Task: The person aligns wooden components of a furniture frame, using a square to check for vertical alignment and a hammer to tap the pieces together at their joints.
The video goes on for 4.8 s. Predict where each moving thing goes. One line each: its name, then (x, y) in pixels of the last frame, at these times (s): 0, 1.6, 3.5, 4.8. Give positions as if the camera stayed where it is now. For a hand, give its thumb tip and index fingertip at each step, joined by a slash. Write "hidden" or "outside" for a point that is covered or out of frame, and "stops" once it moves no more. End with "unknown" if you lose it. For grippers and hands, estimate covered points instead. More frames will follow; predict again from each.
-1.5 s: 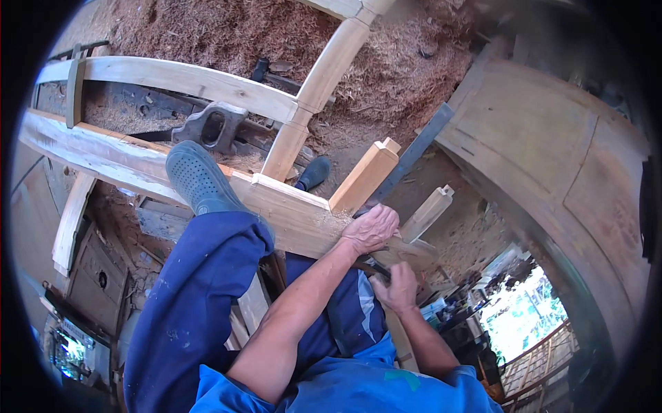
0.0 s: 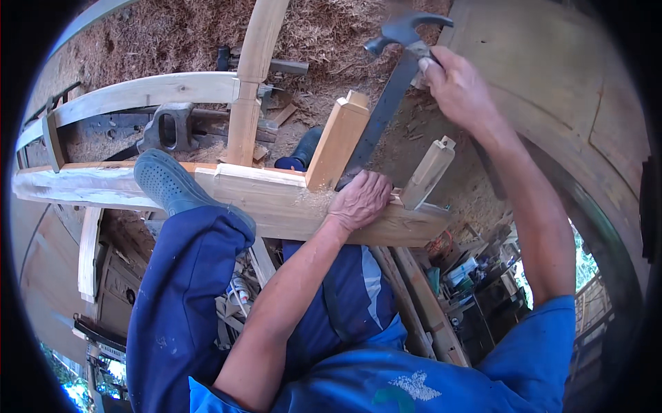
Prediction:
claw hammer with black handle: (422, 52) (374, 240) (374, 235) (427, 210)
metal try square: (381, 116) (201, 45) (368, 107) (348, 116)
left hand: (388, 197)/(381, 187) (341, 146)/(318, 88) (343, 198)/(341, 180) (328, 191)/(320, 164)
right hand: (425, 62)/(428, 65) (361, 240)/(376, 218) (371, 247)/(386, 230) (416, 206)/(424, 203)

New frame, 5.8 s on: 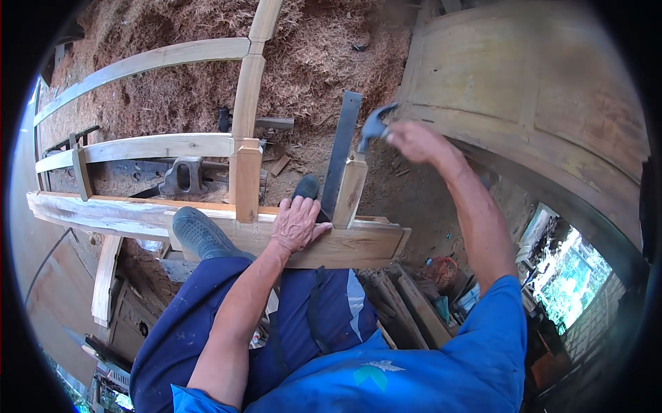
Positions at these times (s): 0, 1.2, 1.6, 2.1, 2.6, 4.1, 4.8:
claw hammer with black handle: (385, 131) (365, 260) (351, 252) (349, 250) (356, 249) (148, 206) (141, 202)
metal try square: (338, 160) (338, 163) (126, 165) (114, 226) (115, 209) stops
wooden board with two short posts: (305, 244) (305, 244) (305, 244) (305, 244) (305, 244) (282, 216) (299, 220)
left hand: (331, 227)/(315, 208) (331, 228)/(315, 205) (203, 175)/(175, 179) (145, 215)/(134, 225) (149, 211)/(135, 214) (196, 234)/(193, 228) (193, 229)/(168, 217)
right hand: (394, 131)/(395, 132) (361, 266)/(361, 256) (348, 258)/(344, 244) (349, 254)/(347, 245) (354, 254)/(352, 244) (155, 224)/(147, 224) (393, 254)/(399, 251)

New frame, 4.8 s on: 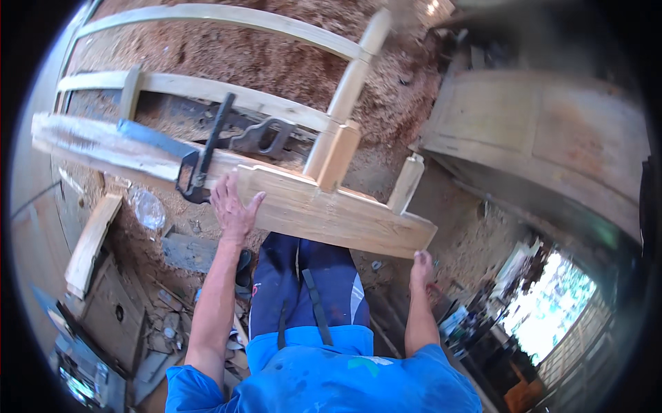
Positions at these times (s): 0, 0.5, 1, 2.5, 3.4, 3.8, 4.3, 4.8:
wooden board with two short posts: (331, 217) (334, 221) (338, 223) (348, 230) (335, 225) (364, 192) (442, 132) (429, 145)
left hand: (256, 192)/(234, 172) (252, 174)/(244, 161) (240, 171)/(235, 161) (211, 184)/(197, 180) (226, 191)/(214, 185) (238, 208)/(243, 213) (304, 238)/(313, 226) (359, 228)/(362, 222)
right hand: (418, 252)/(421, 251) (430, 228)/(435, 233) (431, 232)/(430, 231) (430, 239)/(426, 241) (436, 214)/(426, 217) (465, 144)/(457, 150) (561, 89)/(537, 65) (487, 104)/(466, 107)

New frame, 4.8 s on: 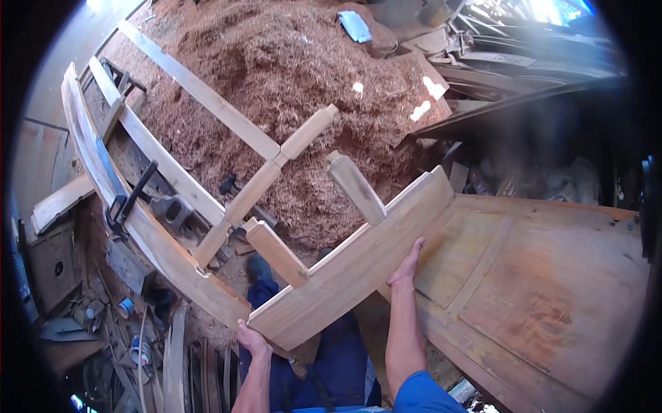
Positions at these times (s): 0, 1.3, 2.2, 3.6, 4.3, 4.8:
wooden board with two short posts: (352, 268) (356, 263) (350, 263) (353, 312) outside outside
left hand: (239, 322)/(248, 318) (285, 306)/(277, 304) (282, 310)/(269, 309) (261, 370)/(252, 358) outside (137, 405)/(143, 390)
right hand: (426, 238)/(405, 236) (423, 226)/(406, 220) (414, 224)/(399, 219) (475, 287)/(430, 240) unknown

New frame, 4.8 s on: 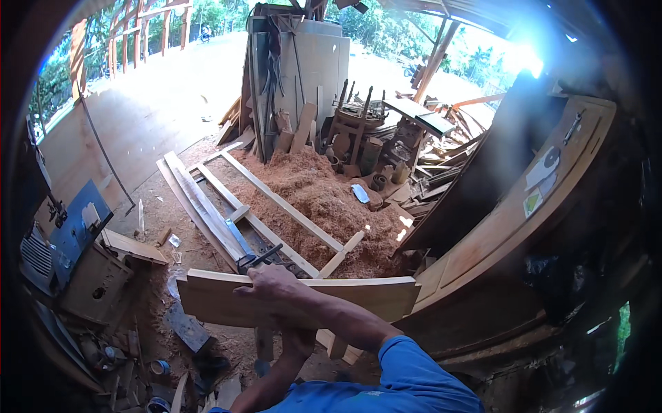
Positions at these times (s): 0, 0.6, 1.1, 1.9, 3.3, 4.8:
metal try square: (240, 240) (240, 240) (240, 240) (240, 240) (240, 240) (258, 248)
wooden board with two short posts: (302, 300) (232, 277) (185, 259) (120, 236) (108, 188) (113, 198)
left hand: (289, 314)/(300, 303) (221, 313)/(234, 302) (187, 312)/(180, 309) (122, 267)/(126, 269) (101, 190)/(108, 198) (107, 194)/(114, 203)
right hand: (239, 294)/(258, 282) (205, 285)/(221, 275) (175, 304)/(171, 301) (286, 286)/(288, 287) (247, 278)/(255, 277) (255, 282)/(251, 267)

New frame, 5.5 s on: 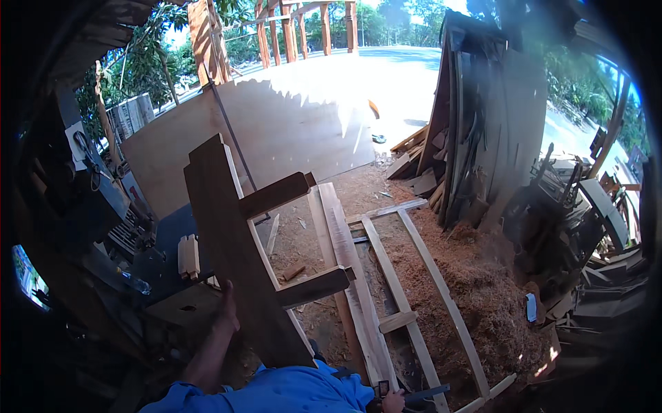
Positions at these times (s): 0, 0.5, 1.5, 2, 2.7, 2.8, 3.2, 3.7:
claw hammer with black handle: (412, 396) (393, 392) (377, 352) (342, 356) (333, 320) (326, 310) (308, 285) (305, 286)
metal try square: (398, 393) (436, 386) (368, 325) (338, 353) (332, 304) (325, 294) (299, 278) (298, 275)
wooden board with two short posts: (240, 263) (243, 258) (253, 262) (280, 288) (286, 309) (283, 303) (276, 294) (280, 296)
left hand: (225, 282)/(238, 283) (230, 276)/(250, 278) (239, 273)/(247, 282) (269, 291)/(282, 301) (276, 309)/(291, 314) (273, 308)/(287, 311) (277, 297)/(282, 300) (276, 296)/(288, 297)
right hand: (382, 391)/(391, 392) (386, 400)/(403, 390) (358, 359)/(359, 358) (329, 363)/(331, 361) (324, 325)/(326, 324) (318, 315)/(319, 315) (302, 297)/(303, 298) (283, 285)/(288, 290)

